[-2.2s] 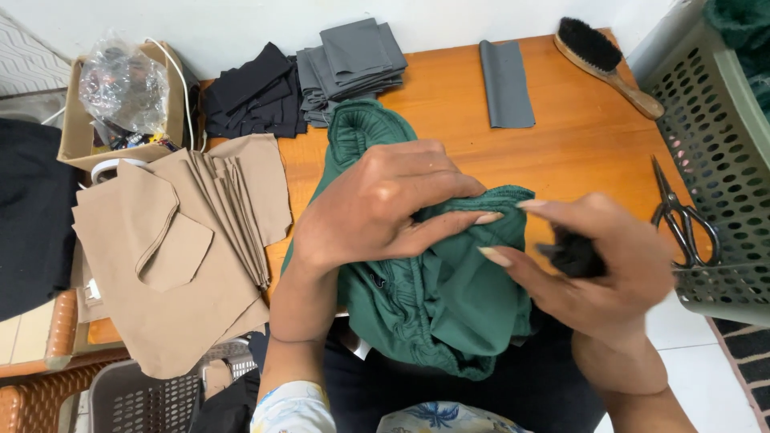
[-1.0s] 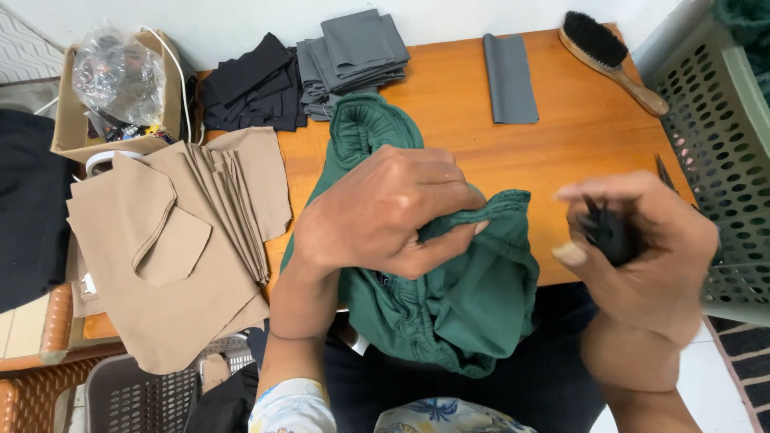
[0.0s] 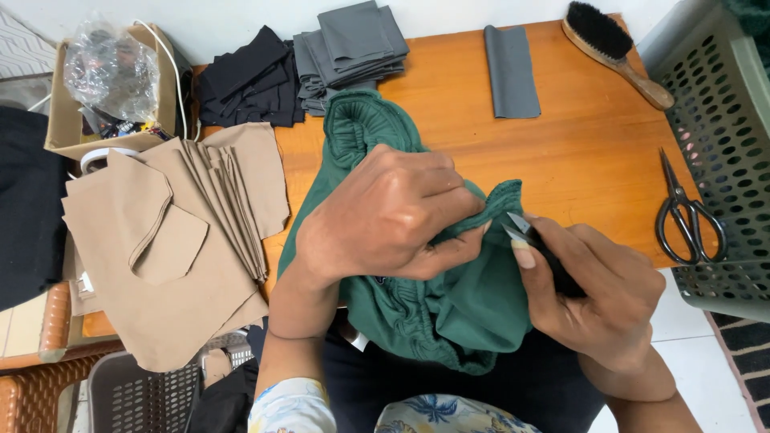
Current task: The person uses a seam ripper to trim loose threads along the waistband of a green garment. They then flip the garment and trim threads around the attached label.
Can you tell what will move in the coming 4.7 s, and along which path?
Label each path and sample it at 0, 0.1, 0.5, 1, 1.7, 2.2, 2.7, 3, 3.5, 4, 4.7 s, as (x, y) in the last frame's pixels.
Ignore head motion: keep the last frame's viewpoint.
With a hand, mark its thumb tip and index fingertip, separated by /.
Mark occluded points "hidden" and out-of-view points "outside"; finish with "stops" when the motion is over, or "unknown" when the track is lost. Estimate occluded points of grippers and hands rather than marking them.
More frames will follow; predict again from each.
black thread snips: (544, 253) (543, 254) (540, 252) (546, 252) (537, 252) (531, 250) (532, 250) (541, 253) (532, 250) (529, 248) (536, 250)

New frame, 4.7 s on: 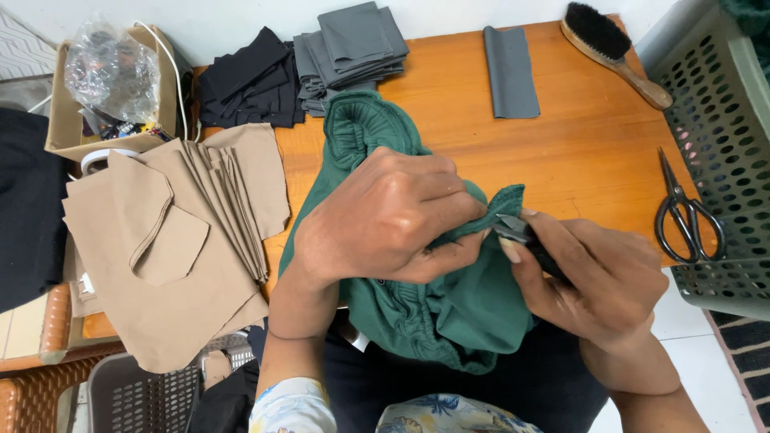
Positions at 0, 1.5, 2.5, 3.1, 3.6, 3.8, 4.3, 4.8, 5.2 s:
black thread snips: (535, 248) (543, 246) (544, 250) (594, 251) (539, 265) (581, 250) (713, 186) (597, 213) (630, 218)
left hand: (485, 221)/(459, 217) (480, 220)/(459, 221) (487, 229)/(469, 217) (487, 231)/(487, 212) (480, 228)/(479, 204) (479, 228)/(472, 206) (479, 215)/(474, 196) (477, 208)/(491, 186) (519, 233)/(537, 163)
right hand: (512, 242)/(528, 216) (524, 236)/(533, 223) (521, 242)/(534, 230) (508, 259)/(557, 191) (505, 225)/(506, 211) (523, 217)/(528, 218) (681, 128)/(681, 151) (559, 212)/(553, 206) (585, 205)/(573, 225)

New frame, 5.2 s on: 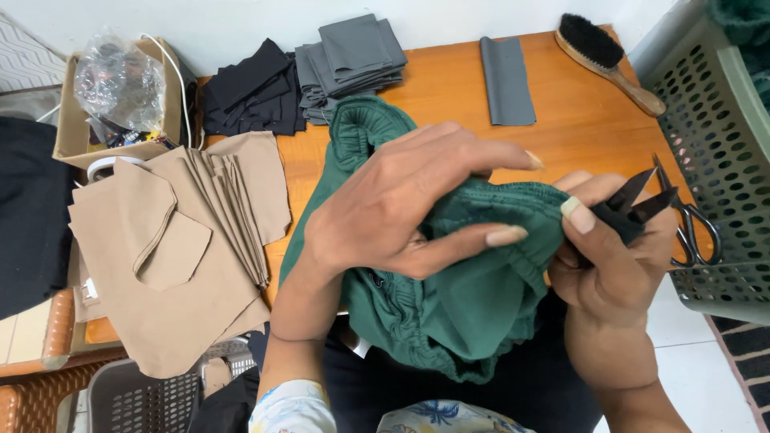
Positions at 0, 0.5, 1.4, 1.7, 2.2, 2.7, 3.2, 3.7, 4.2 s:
black thread snips: (620, 219) (603, 209) (593, 237) (592, 236) (589, 234) (567, 240) (568, 237) (575, 252) (566, 243)
left hand: (511, 233)/(526, 166) (512, 247)/(497, 203) (489, 234)/(493, 196) (490, 230)/(491, 195) (494, 232)/(499, 198) (499, 237)/(494, 200) (498, 241)/(488, 202) (495, 243)/(477, 208) (496, 247)/(471, 214)
right hand: (576, 207)/(565, 227) (564, 204)/(555, 210) (553, 224)/(586, 197) (548, 224)/(581, 201) (544, 233)/(575, 197) (530, 245)/(555, 207) (543, 241)/(536, 225) (551, 249)/(552, 227) (539, 248)/(536, 228)

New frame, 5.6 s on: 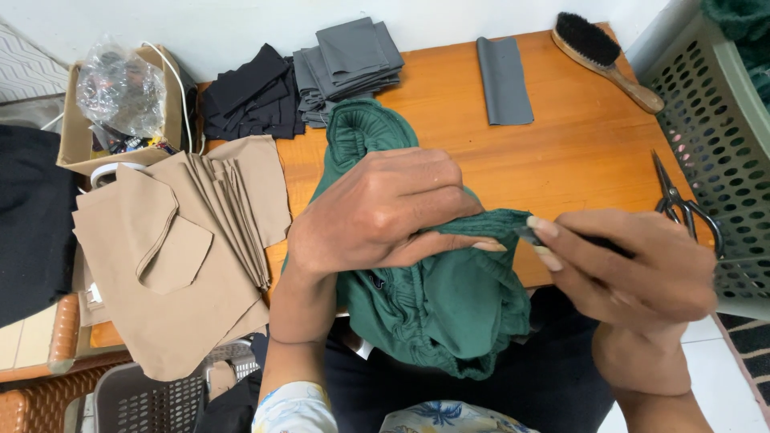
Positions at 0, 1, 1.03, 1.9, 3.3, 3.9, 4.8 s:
green garment with elastic waistband: (421, 271) (419, 272) (419, 272) (421, 272) (418, 279) (419, 279) (410, 282)
black thread snips: (577, 242) (561, 244) (561, 244) (560, 245) (540, 255) (532, 249) (521, 253)
left hand: (489, 249)/(468, 214) (487, 251)/(460, 221) (487, 251)/(459, 222) (485, 250)/(462, 222) (463, 263)/(479, 240) (479, 274)/(459, 246) (474, 283)/(446, 257)
right hand: (549, 245)/(541, 235) (534, 253)/(525, 239) (534, 253)/(526, 239) (538, 256)/(529, 241) (515, 268)/(511, 247) (518, 272)/(502, 242) (504, 264)/(486, 245)

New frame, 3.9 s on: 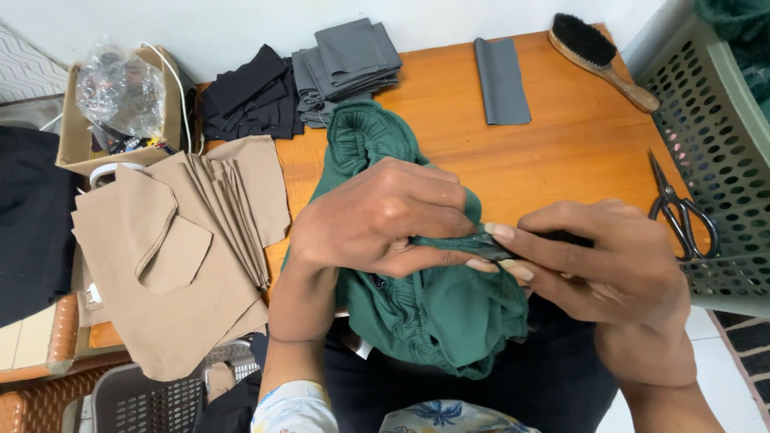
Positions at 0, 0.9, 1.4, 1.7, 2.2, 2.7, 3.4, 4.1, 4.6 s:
green garment with elastic waistband: (419, 274) (409, 277) stops
black thread snips: (529, 245) (518, 249) (523, 249) (522, 249) (530, 246) (512, 245) stops
left hand: (478, 268)/(458, 242) (473, 278)/(445, 253) (473, 281)/(446, 250) (472, 279)/(439, 253) (471, 277)/(434, 251) (470, 272)/(423, 249) (466, 271)/(428, 254) stops
right hand: (516, 267)/(500, 238) (502, 260)/(484, 241) (505, 258)/(493, 242) (503, 259)/(491, 243) (507, 257)/(499, 237) (494, 261)/(479, 239) stops

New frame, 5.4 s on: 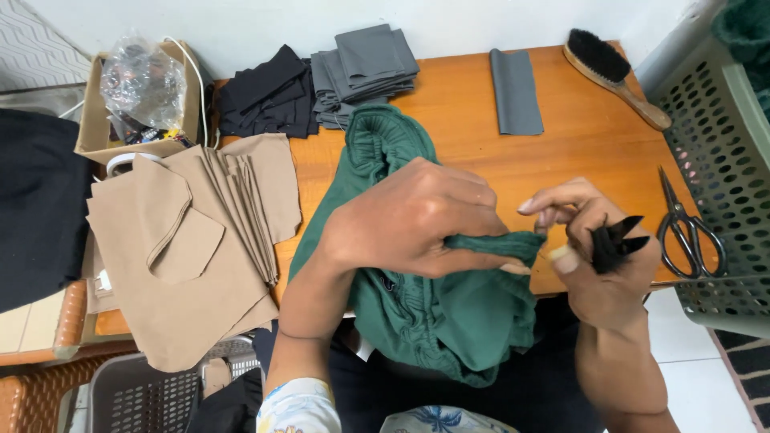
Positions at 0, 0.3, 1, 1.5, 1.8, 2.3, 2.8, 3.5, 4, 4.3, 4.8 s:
green garment with elastic waistband: (425, 275) (432, 275) (441, 268) (458, 260) (459, 257) (474, 261) (460, 273) (462, 275) (455, 275) (485, 258) (489, 235)
black thread snips: (614, 244) (632, 266) (684, 293) (701, 213) (705, 221) (747, 238) (744, 247) (719, 246) (666, 223) outside (748, 252)
left hand: (517, 273)/(478, 244) (506, 270)/(503, 230) (506, 173)/(517, 137) (499, 223)/(452, 186) (487, 193)/(428, 181) (522, 200)/(532, 144) (523, 241)/(545, 207) (520, 235)/(532, 209) (535, 239)/(539, 199) (519, 217)/(534, 182) (431, 91)/(474, 48)
right hand: (557, 248)/(579, 259) (538, 248)/(595, 274) (573, 253)/(642, 286) (609, 191)/(660, 217) (604, 198)/(655, 222) (649, 218)/(692, 240) (634, 220)/(684, 254) (613, 228)/(659, 257) (547, 218)/(625, 246) (696, 205)/(736, 227) (652, 232)/(697, 262)

